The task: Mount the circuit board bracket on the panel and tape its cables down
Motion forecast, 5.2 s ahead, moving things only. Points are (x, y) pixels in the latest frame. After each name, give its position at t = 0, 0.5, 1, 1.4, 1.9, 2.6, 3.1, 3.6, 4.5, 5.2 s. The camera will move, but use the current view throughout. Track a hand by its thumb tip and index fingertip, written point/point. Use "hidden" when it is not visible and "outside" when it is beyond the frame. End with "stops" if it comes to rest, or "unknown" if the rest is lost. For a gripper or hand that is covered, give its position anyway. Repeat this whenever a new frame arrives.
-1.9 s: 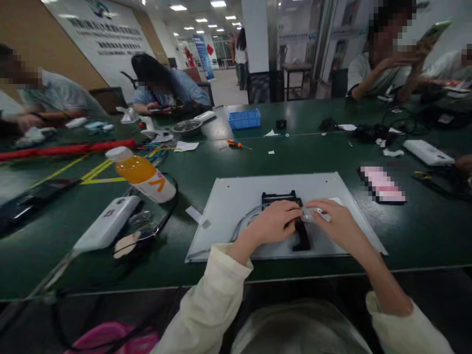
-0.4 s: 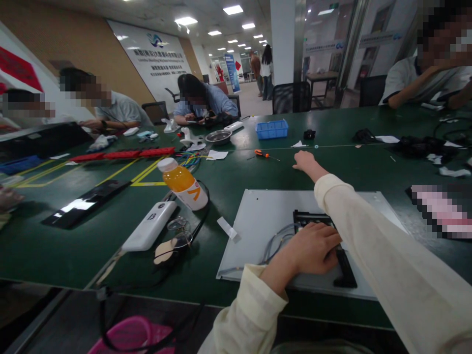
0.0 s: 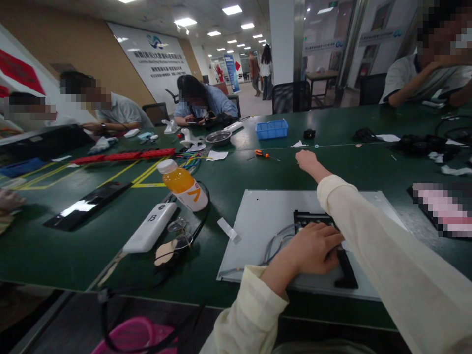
long white tape strip: (228, 229) (228, 229) (228, 229) (228, 229) (228, 229) (237, 233) (266, 246) (272, 244) (271, 240) (277, 248)
small white tape square: hidden (313, 181) (317, 192) (320, 200) (324, 211) stops
left hand: (336, 255)/(344, 248) (338, 250)/(348, 242) (338, 248)/(349, 241) (339, 247)/(350, 241) (299, 213)/(305, 204) (228, 220)/(229, 217) (257, 224)/(255, 222) (268, 231)/(268, 230) (277, 251)/(278, 243) (281, 252)/(275, 233)
right hand: (295, 164)/(298, 160) (317, 181)/(312, 181) (323, 209)/(318, 212) (323, 212)/(320, 216) (325, 207)/(321, 209) (329, 205)/(324, 207) (319, 218)/(309, 211) (296, 291)/(280, 269) (298, 301)/(285, 281) (298, 300)/(291, 283)

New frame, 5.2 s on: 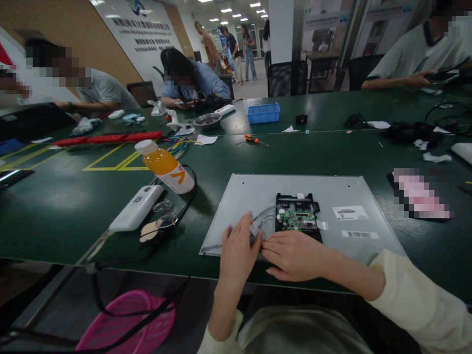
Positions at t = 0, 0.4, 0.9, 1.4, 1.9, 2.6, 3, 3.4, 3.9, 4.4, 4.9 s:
long white tape strip: (254, 229) (255, 231) (255, 227) (255, 227) (252, 221) (222, 188) (234, 208) (248, 214) (249, 218) (252, 221) (249, 217)
left hand: (258, 233)/(254, 216) (260, 235)/(255, 220) (252, 234)/(254, 226) (264, 240)/(261, 233) (265, 240)/(263, 235) (226, 217)/(230, 207) (236, 219)/(240, 216) (250, 228)/(253, 226) (252, 225)/(252, 218) (253, 223)/(254, 218) (314, 232)/(317, 216)
right hand: (268, 274)/(264, 259) (276, 265)/(270, 259) (341, 226)/(331, 216) (340, 230)/(331, 219) (336, 229)/(327, 219) (327, 227)/(318, 220) (331, 227)/(321, 218) (328, 227)/(318, 216) (327, 228)/(317, 218) (327, 226)/(318, 220) (328, 227)/(320, 214)

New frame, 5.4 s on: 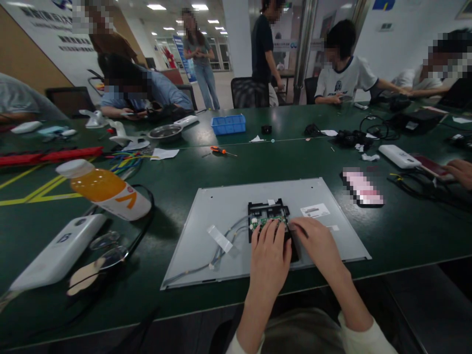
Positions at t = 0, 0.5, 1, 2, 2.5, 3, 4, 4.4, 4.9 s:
long white tape strip: (220, 238) (220, 238) (215, 234) (169, 233) stops
small white tape square: (271, 203) (271, 203) (271, 203) (271, 203) (271, 203) (267, 182) (270, 167) stops
short translucent tape piece: (291, 226) (291, 225) (292, 228) (326, 216) (345, 210) (345, 210) (345, 210) (345, 206) (350, 211)
left hand: (287, 241)/(288, 226) (252, 246)/(248, 225) (227, 246)/(233, 235) (210, 238)/(211, 227) (275, 240)/(277, 226) stops
right hand: (298, 228)/(289, 224) (297, 231)/(290, 217) (297, 234)/(287, 222) (343, 218)/(336, 205) (274, 205)/(267, 202) (274, 183)/(267, 184) (335, 207)/(331, 197) (346, 209)/(340, 202) (354, 211)/(349, 208)

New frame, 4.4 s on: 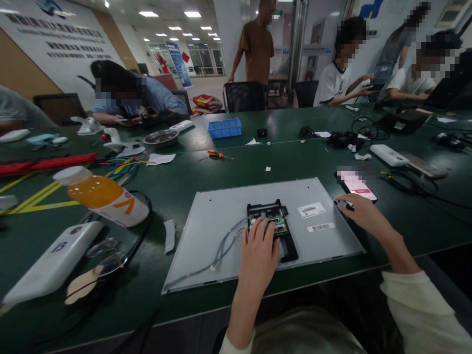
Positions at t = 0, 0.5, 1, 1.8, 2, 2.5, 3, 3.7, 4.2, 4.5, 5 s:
small white tape square: (268, 169) (268, 169) (268, 169) (267, 170) (266, 170) (263, 183) hidden hidden hidden hidden (256, 205)
short translucent tape piece: (340, 204) (345, 208) (349, 221) stops
right hand: (341, 207)/(336, 201) (349, 208)/(345, 206) (346, 201)/(339, 198) (268, 173)/(270, 173) (269, 171)/(271, 172) (268, 181)/(267, 183) (262, 200)/(263, 203) (259, 206)/(258, 209) (259, 207)/(259, 210) (260, 207)/(258, 209) (310, 191)/(303, 187)

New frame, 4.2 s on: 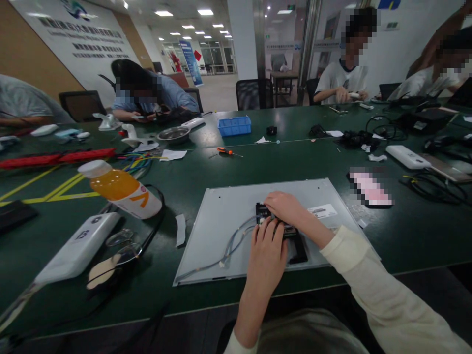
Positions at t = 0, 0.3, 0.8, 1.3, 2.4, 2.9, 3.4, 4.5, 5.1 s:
long white tape strip: (180, 230) (180, 230) (180, 230) (180, 230) (180, 230) (180, 230) (180, 230) (213, 228) (236, 242)
short translucent tape piece: (362, 223) (362, 223) (362, 220) (362, 217) (304, 223) (302, 226) stops
left hand: (283, 241)/(286, 225) (283, 241)/(286, 224) (284, 241)/(286, 223) (287, 239)/(289, 224) (304, 242)/(302, 228) (303, 242)/(303, 228) (215, 226)/(215, 213) (196, 219)/(196, 214) (229, 230)/(231, 227)
right hand: (268, 204)/(268, 208) (269, 204)/(267, 207) (322, 191)/(314, 187) (366, 221)/(361, 216) (306, 223)/(303, 223) (308, 230)/(301, 229) (316, 230)/(308, 227) (311, 237)/(300, 229) (243, 290)/(238, 264)

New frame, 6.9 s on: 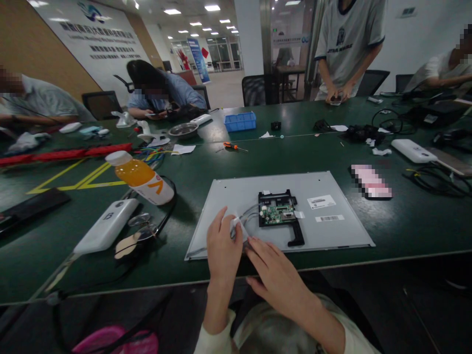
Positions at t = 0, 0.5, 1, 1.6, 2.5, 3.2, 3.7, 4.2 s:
long white tape strip: (240, 227) (237, 221) (237, 221) (237, 222) (181, 211) stops
small white tape square: (266, 192) (266, 192) (266, 192) (266, 192) (266, 192) (270, 169) (272, 154) (274, 164)
short translucent tape piece: (300, 214) (300, 214) (299, 215) (298, 213) hidden (354, 196) stops
left hand: (236, 225)/(238, 218) (248, 247)/(249, 235) (242, 243)/(249, 238) (242, 244)/(249, 237) (216, 219)/(219, 213) (277, 225)/(271, 206) stops
right hand: (251, 278)/(244, 251) (306, 231)/(298, 218) (303, 220)/(296, 215) (305, 218)/(296, 214) (348, 201)/(338, 195) (262, 192)/(261, 183) (279, 160)/(274, 160) (289, 191)/(285, 181)

